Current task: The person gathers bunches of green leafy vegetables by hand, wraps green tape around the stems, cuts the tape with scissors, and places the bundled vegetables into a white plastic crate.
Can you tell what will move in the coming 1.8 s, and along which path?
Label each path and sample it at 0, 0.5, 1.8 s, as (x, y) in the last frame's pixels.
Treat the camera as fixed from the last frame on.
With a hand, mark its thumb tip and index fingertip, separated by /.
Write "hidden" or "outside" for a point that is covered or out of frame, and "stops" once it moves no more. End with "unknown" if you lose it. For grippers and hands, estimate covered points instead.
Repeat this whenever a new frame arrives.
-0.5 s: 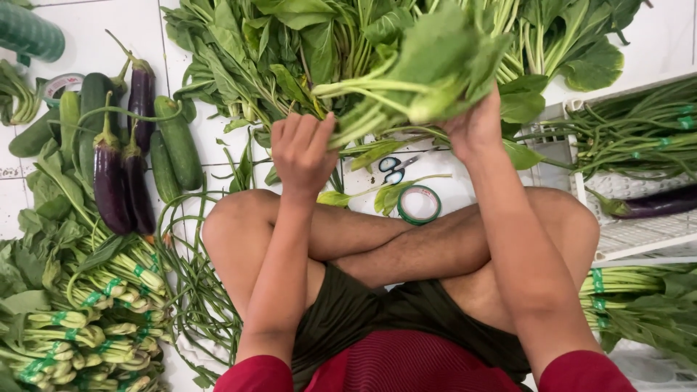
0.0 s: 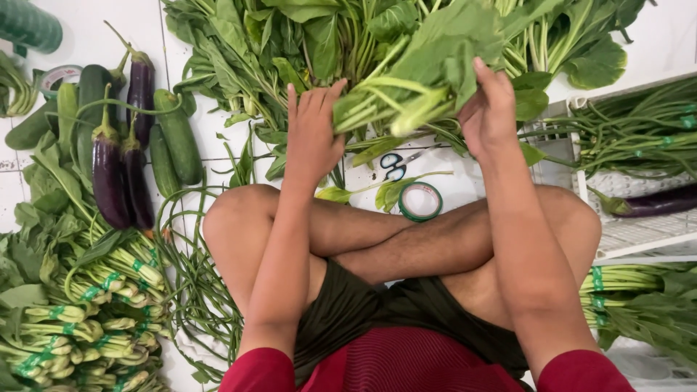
bunch of leafy greens with pale stems: (408, 74) (386, 69) (355, 61)
leafy green stalk with pale base: (457, 68) (497, 66) (431, 107)
left hand: (336, 127)/(344, 83) (332, 131)/(341, 120) (346, 109)/(344, 126)
right hand: (473, 62)/(456, 65) (526, 44)/(522, 57) (392, 121)/(380, 131)

